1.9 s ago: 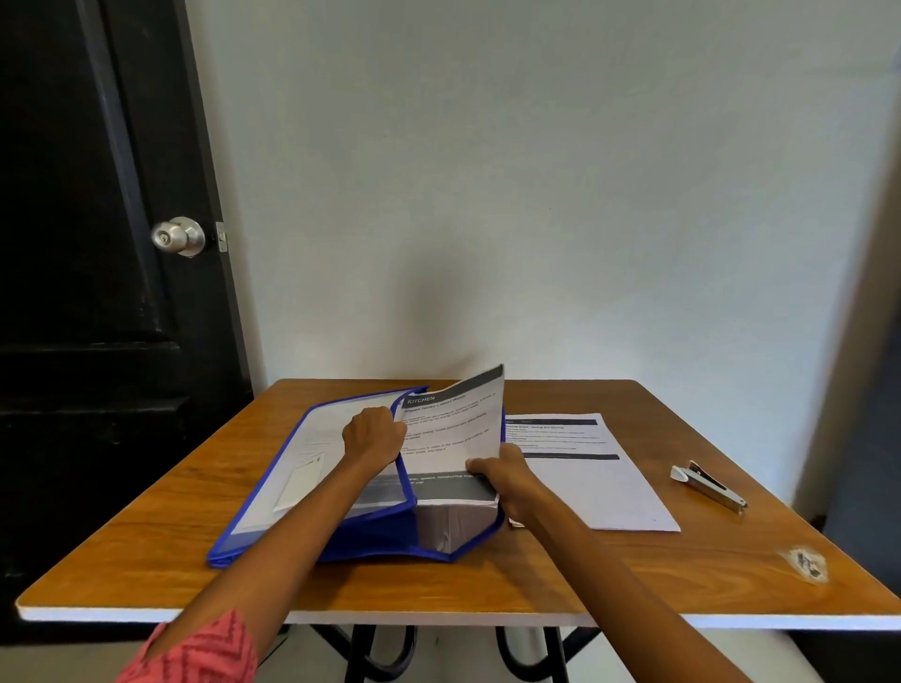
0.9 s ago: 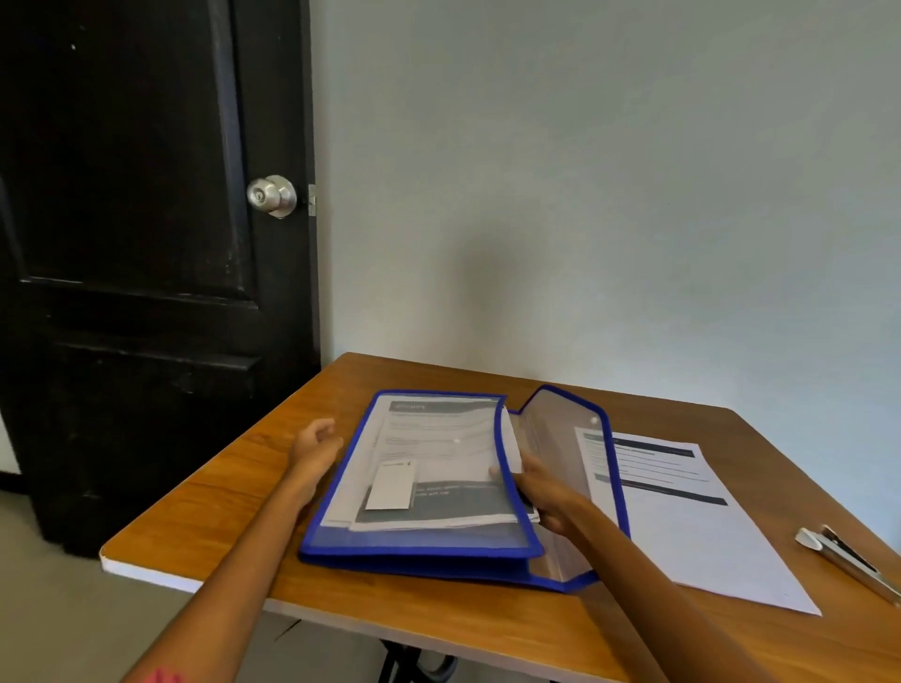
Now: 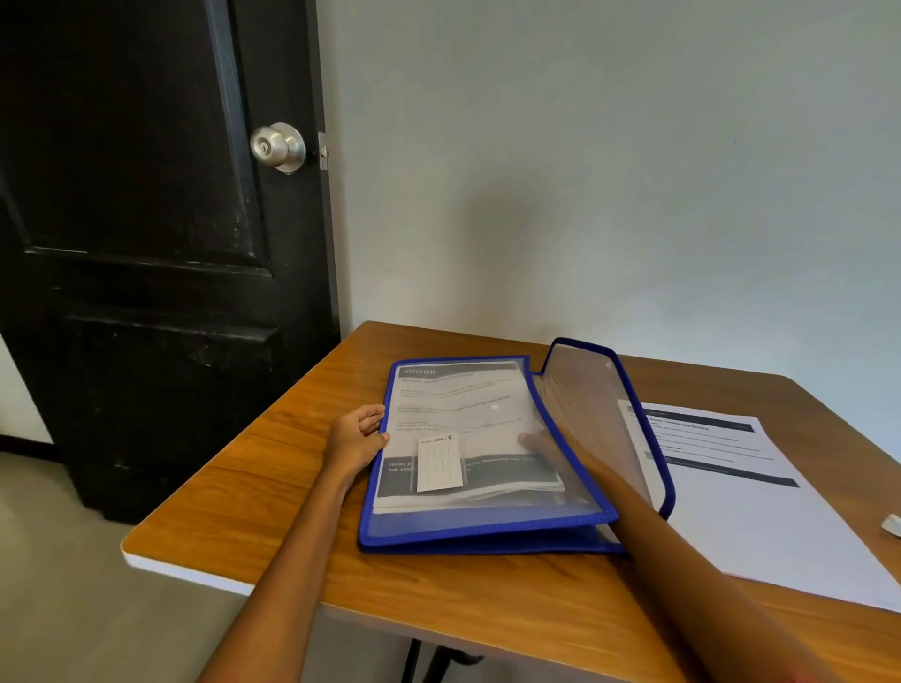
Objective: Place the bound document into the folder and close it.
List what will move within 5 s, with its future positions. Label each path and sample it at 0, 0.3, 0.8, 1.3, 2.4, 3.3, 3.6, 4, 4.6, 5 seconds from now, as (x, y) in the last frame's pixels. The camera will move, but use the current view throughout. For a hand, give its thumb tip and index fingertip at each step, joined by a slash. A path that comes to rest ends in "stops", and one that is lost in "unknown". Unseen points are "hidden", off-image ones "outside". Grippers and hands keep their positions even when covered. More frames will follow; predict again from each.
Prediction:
clear plastic folder with blue trim: (472, 451) (471, 446) (537, 493) (537, 493) (537, 493) (537, 493) (537, 493) (537, 493) (505, 462) (527, 463)
white document with two black bars: (739, 486) (739, 486) (739, 486) (719, 486) (804, 429) (831, 364) (645, 351) (513, 371) (668, 408) (672, 415)
left hand: (389, 432)/(377, 405) (386, 435)/(377, 408) (577, 375)/(599, 370) (680, 460)/(650, 445) (730, 385)/(720, 359) (720, 345)/(722, 333) (557, 349)/(558, 336) (446, 368)/(442, 363) (576, 450)/(547, 424) (549, 396)/(535, 401)
right hand: (535, 434)/(506, 426) (531, 421)/(531, 404) (700, 367)/(684, 360) (824, 499)/(838, 498) outside outside (752, 388)/(755, 361) (595, 384)/(590, 368) (724, 439)/(727, 430) (722, 449)/(728, 446)

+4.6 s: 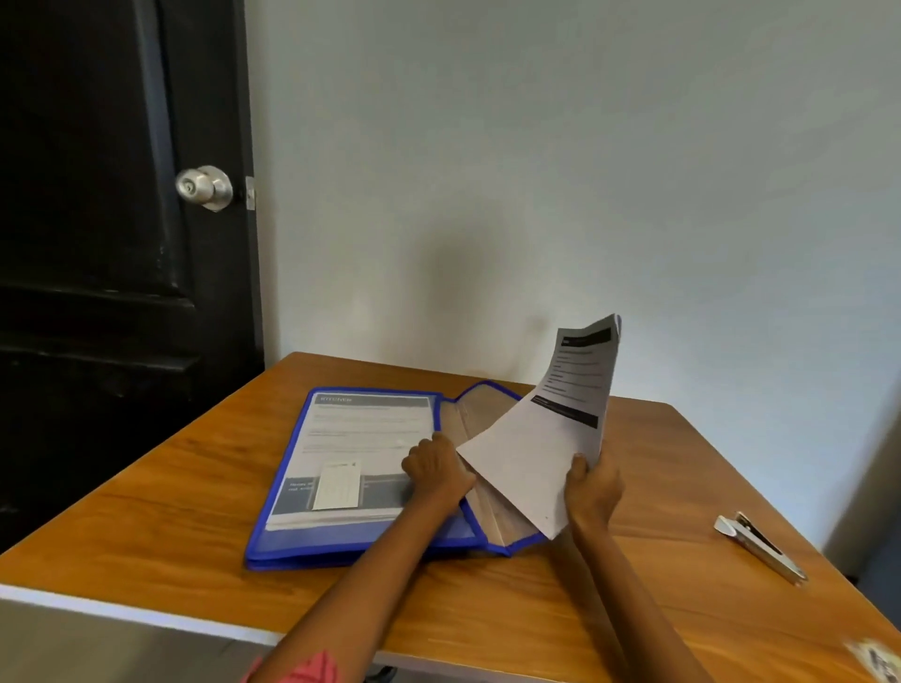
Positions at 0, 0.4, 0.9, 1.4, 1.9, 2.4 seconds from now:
clear plastic folder with blue trim: (369, 472) (377, 470) (356, 489) (348, 491) stops
white document with two black bars: (552, 430) (558, 437) (544, 429) (501, 461) (484, 466) (478, 467)
left hand: (465, 468)/(441, 445) (440, 419)/(430, 424) (421, 421)/(415, 439) (425, 417)/(421, 440) (429, 414)/(418, 430) (429, 415)/(415, 424)
right hand: (584, 454)/(589, 446) (585, 464)/(592, 461) (568, 449)/(581, 439) (523, 485)/(537, 471) (506, 486)/(511, 468) (498, 483)/(506, 466)

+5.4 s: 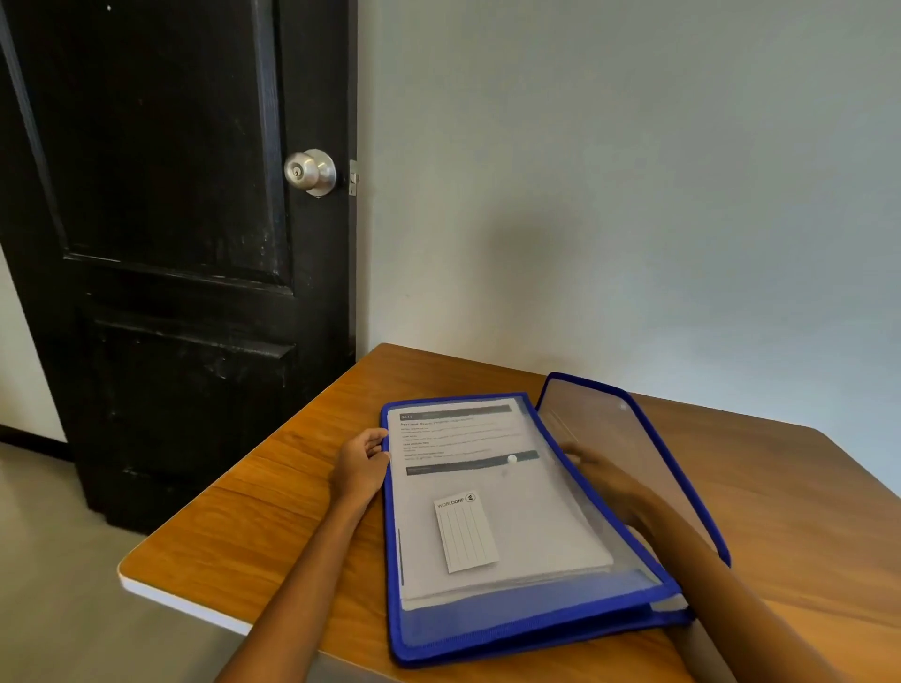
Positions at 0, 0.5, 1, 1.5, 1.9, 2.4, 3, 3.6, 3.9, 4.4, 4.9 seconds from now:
clear plastic folder with blue trim: (493, 507) (485, 503) (485, 503) (485, 503) (485, 503) (485, 503) (501, 511) (500, 513) (499, 516) (500, 519) (528, 494)
white document with two black bars: (481, 493) (480, 493) (480, 493) (480, 493) (480, 493) (480, 493) (480, 493) (480, 493) (480, 493) (484, 504) (507, 494)
left hand: (389, 446)/(383, 430) (483, 471)/(473, 438) (444, 444)/(431, 422) (463, 442)/(419, 407) (455, 439)/(419, 417) (514, 518)/(470, 471) (487, 497)/(499, 457) (493, 486)/(511, 460) (495, 489)/(511, 464) (511, 493)/(489, 456) (579, 533)/(523, 494)
right hand: (553, 463)/(545, 461) (483, 478)/(483, 452) (472, 455)/(474, 453) (494, 431)/(498, 411) (512, 497)/(525, 464) (577, 484)/(583, 427) (533, 514)/(510, 464) (527, 494)/(513, 471) (520, 502)/(515, 474) (511, 590)/(523, 510) (634, 508)/(636, 492)

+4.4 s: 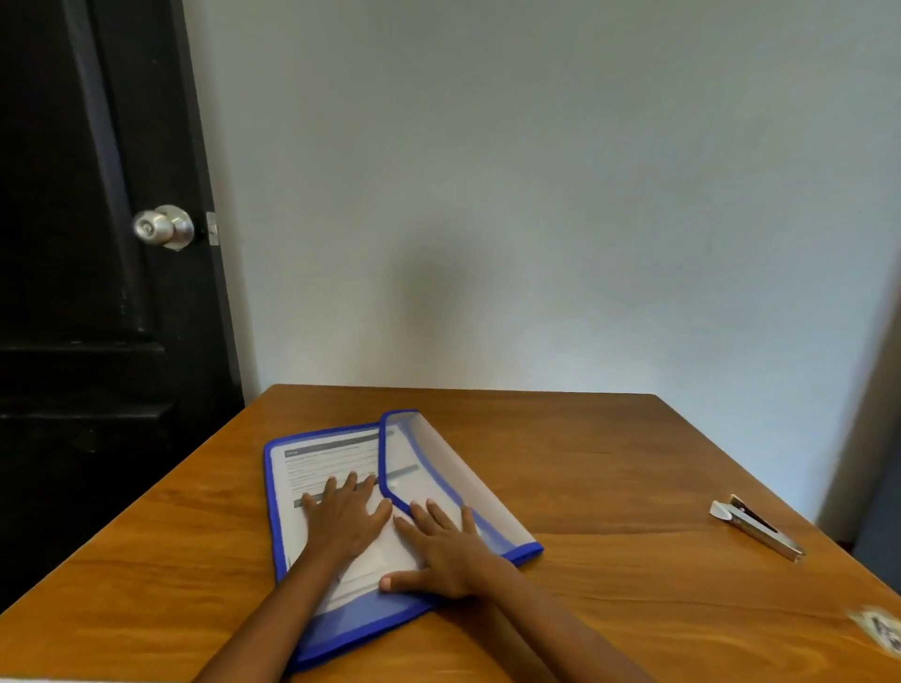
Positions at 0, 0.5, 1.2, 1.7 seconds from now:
clear plastic folder with blue trim: (377, 521) (402, 493) (415, 490) (410, 494)
white document with two black bars: (366, 513) (386, 498) (397, 495) (398, 496)
left hand: (390, 496)/(371, 468) (446, 516)/(401, 495) (465, 497)/(435, 468) (518, 481)/(516, 481)
right hand: (384, 580)/(399, 508) (496, 486)/(501, 472) (572, 473)/(571, 452) (713, 509)/(720, 500)

